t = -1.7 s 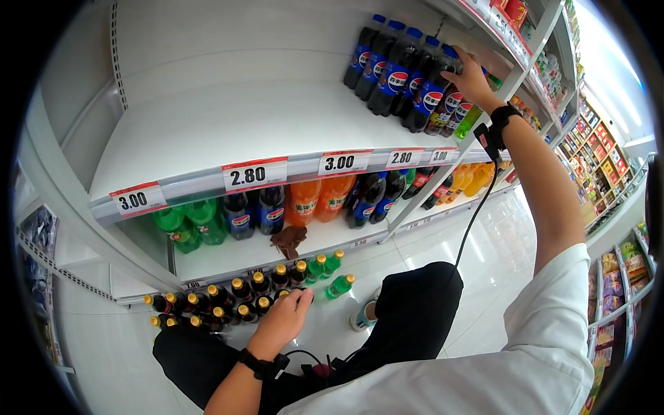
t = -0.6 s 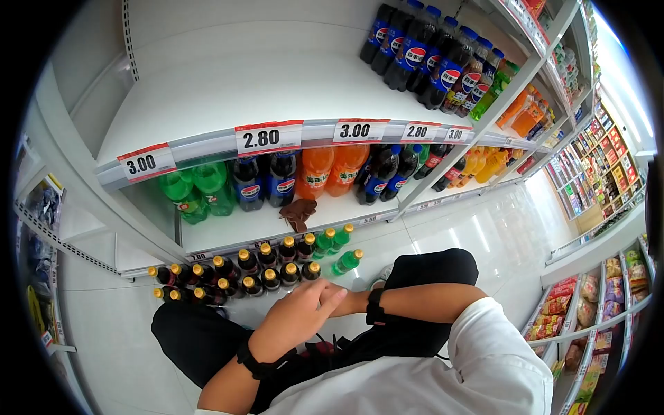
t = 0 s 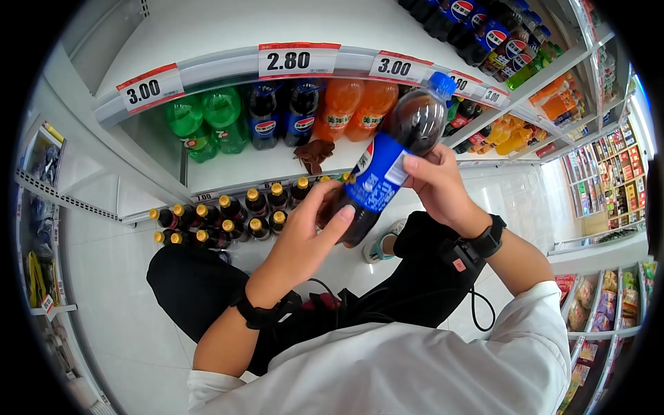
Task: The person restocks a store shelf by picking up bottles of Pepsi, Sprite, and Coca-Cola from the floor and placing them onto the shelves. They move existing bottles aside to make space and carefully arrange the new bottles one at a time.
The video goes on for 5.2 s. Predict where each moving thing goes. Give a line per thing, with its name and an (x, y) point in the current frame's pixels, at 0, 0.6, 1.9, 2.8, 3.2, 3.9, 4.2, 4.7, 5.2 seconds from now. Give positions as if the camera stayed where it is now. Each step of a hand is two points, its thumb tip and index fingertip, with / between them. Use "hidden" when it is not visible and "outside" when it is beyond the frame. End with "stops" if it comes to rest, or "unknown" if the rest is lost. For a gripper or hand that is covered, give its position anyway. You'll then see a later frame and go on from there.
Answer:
Pepsi bottle with blue cap: (386, 161) (345, 175) (483, 21) (481, 22) (481, 21) (478, 24) (477, 29) hidden hidden
Pepsi bottle with blue cap: hidden hidden hidden hidden hidden hidden hidden (205, 261) (219, 257)
left hand: (350, 207)/(342, 183) (340, 214)/(350, 200) (339, 227)/(353, 212) (338, 235)/(350, 224) (336, 237)/(348, 227) (339, 236)/(352, 222) (331, 223)/(341, 217) (303, 217)/(303, 206) (207, 251)/(194, 258)
right hand: (401, 158)/(391, 143) (376, 140)/(345, 153) (473, 10)/(485, 14) (469, 13)/(503, 19) (466, 12)/(498, 19) (452, 33)/(480, 37) (456, 32)/(486, 38) (363, 161)/(361, 169) (343, 199)/(346, 196)

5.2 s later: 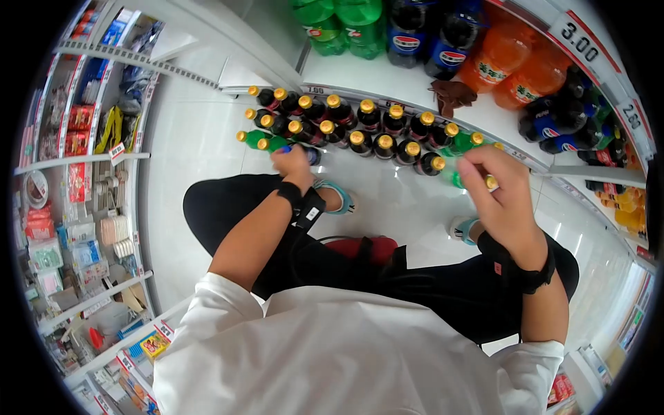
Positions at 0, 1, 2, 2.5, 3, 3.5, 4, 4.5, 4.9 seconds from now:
Pepsi bottle with blue cap: (305, 155) (342, 167) (419, 217) (412, 216) stops
green Sprite bottle with yellow cap: (456, 177) (456, 177) (456, 177) (456, 177) (456, 177) (456, 177) (468, 182) (507, 202) (506, 156)
left hand: (295, 145)/(279, 146) (344, 164)/(328, 162) (411, 224)/(423, 220) (446, 202)/(456, 186) (438, 174)/(448, 157) (440, 174)/(448, 162) (460, 134)/(463, 118) (496, 191)/(504, 207) (501, 159)/(513, 178)
right hand: (460, 165)/(465, 163) (533, 118)/(529, 122) (514, 164)/(517, 168) (551, 150)/(554, 151) (560, 129)/(558, 128) (495, 174)/(499, 165) (479, 188)/(488, 173) (568, 168)/(587, 161) (572, 113)/(554, 107)

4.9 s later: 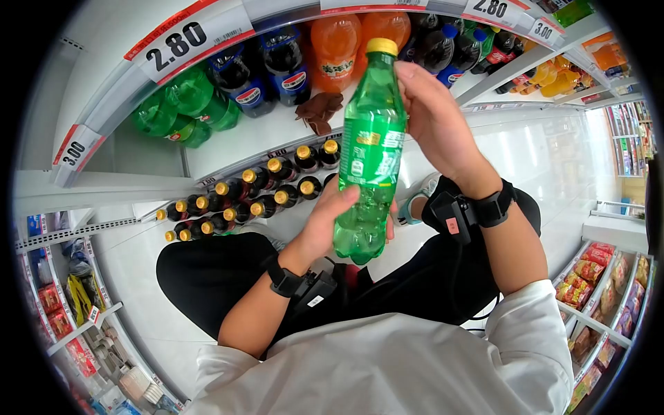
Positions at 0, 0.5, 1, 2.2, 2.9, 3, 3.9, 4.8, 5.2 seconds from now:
green Sprite bottle with yellow cap: (370, 156) (352, 171) (356, 172) (369, 208) (367, 195) (366, 195) (331, 205) (319, 220) (319, 220)
Coca-Cola bottle with yellow cap: (336, 185) (336, 185) (336, 185) (336, 185) (336, 185) (336, 185) (336, 185) (313, 186) (316, 183)
left hand: (349, 180)/(389, 173) (308, 170)/(388, 189) (330, 164)/(388, 183) (357, 210)/(347, 170) (357, 210)/(351, 186) (353, 210)/(346, 189) (352, 252)/(347, 242) (328, 233)/(326, 227) (284, 201)/(280, 188)
right hand: (404, 68)/(385, 75) (385, 87)/(339, 109) (391, 92)/(355, 111) (380, 183)/(395, 177) (382, 191)/(393, 177) (379, 193)/(389, 179) (356, 183)/(358, 164) (307, 194)/(305, 178) (298, 182)/(307, 168)

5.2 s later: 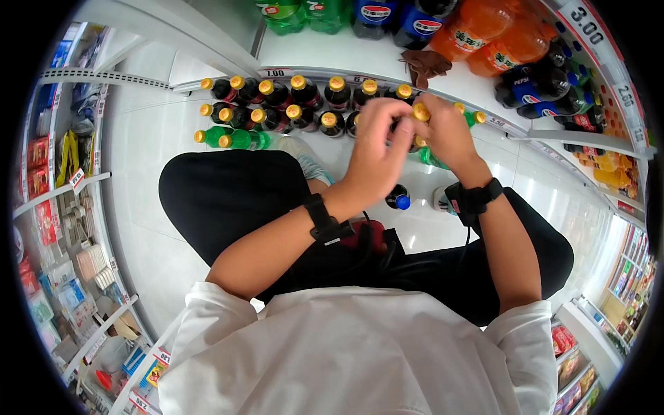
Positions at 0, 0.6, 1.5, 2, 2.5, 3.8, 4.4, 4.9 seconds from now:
green Sprite bottle with yellow cap: (432, 157) (432, 157) (432, 157) (432, 157) (432, 157) (470, 182) hidden hidden
Coca-Cola bottle with yellow cap: (411, 127) (429, 123) hidden hidden (410, 143) stops
left hand: (408, 121)/(410, 107) (413, 125)/(414, 114) (410, 137)/(415, 124) (402, 124)/(408, 116) (405, 125)/(411, 119) (460, 206)/(456, 154) unknown
right hand: (408, 114)/(422, 107) (450, 96)/(463, 101) (398, 143)/(395, 134) (390, 142)/(394, 133) (427, 134)/(429, 117) (527, 198)/(546, 169) (603, 155)/(596, 127) (587, 155)/(584, 144)

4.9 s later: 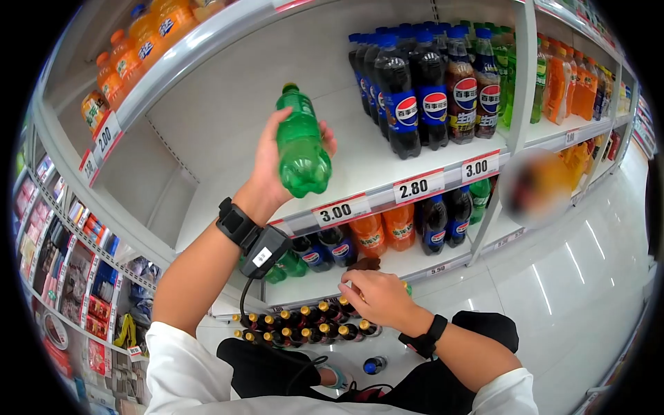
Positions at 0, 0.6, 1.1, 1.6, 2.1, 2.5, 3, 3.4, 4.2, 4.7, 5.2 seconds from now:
green Sprite bottle with yellow cap: (301, 142) (314, 127) (312, 122) (320, 103) (333, 83) stops
left hand: (291, 103)/(320, 117) (292, 87)/(325, 100) (291, 85)/(319, 97) (326, 80)/(327, 87) (347, 77)/(334, 73) (346, 80)/(335, 76) (342, 81)/(330, 75) (340, 82)/(323, 77) (333, 71)/(322, 61) (383, 158)/(382, 134) (437, 133)/(445, 121)
right hand: (344, 288)/(347, 282) (346, 283)/(352, 283) (337, 276)/(346, 279) (336, 276)/(343, 280) (341, 272)/(351, 277) (344, 270)/(353, 273) (342, 271)/(351, 274) (344, 270)/(352, 273) (347, 269)/(355, 273) (343, 271)/(352, 274) (335, 269)/(344, 273)

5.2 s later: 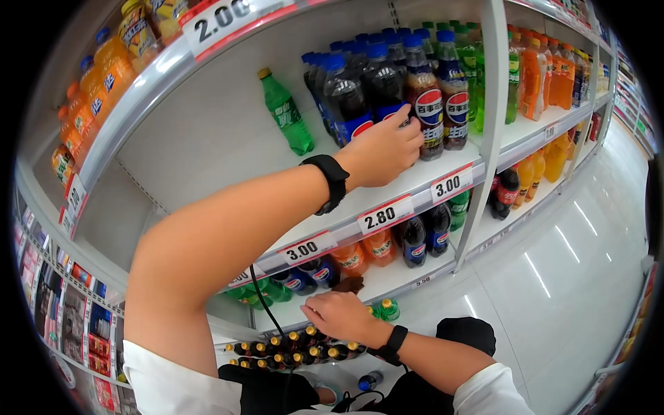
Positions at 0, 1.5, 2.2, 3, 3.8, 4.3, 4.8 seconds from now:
green Sprite bottle with yellow cap: (389, 309) (389, 309) (389, 309) (390, 309) (343, 308) (335, 288) (338, 271)
green Sprite bottle with yellow cap: hidden hidden (359, 317) (377, 316) (307, 341) (227, 308) (222, 247)
left hand: (399, 157)/(407, 142) (362, 371)/(368, 364) (351, 328)/(350, 320) (389, 308)/(389, 296) (325, 307)/(325, 283) (227, 241)/(223, 211) (219, 147)/(206, 142)
right hand: (307, 306)/(318, 309) (320, 303)/(330, 305) (333, 289)/(340, 290) (375, 263)/(380, 267) (345, 341)/(334, 298) (324, 317)/(308, 286) (324, 301)/(305, 267)

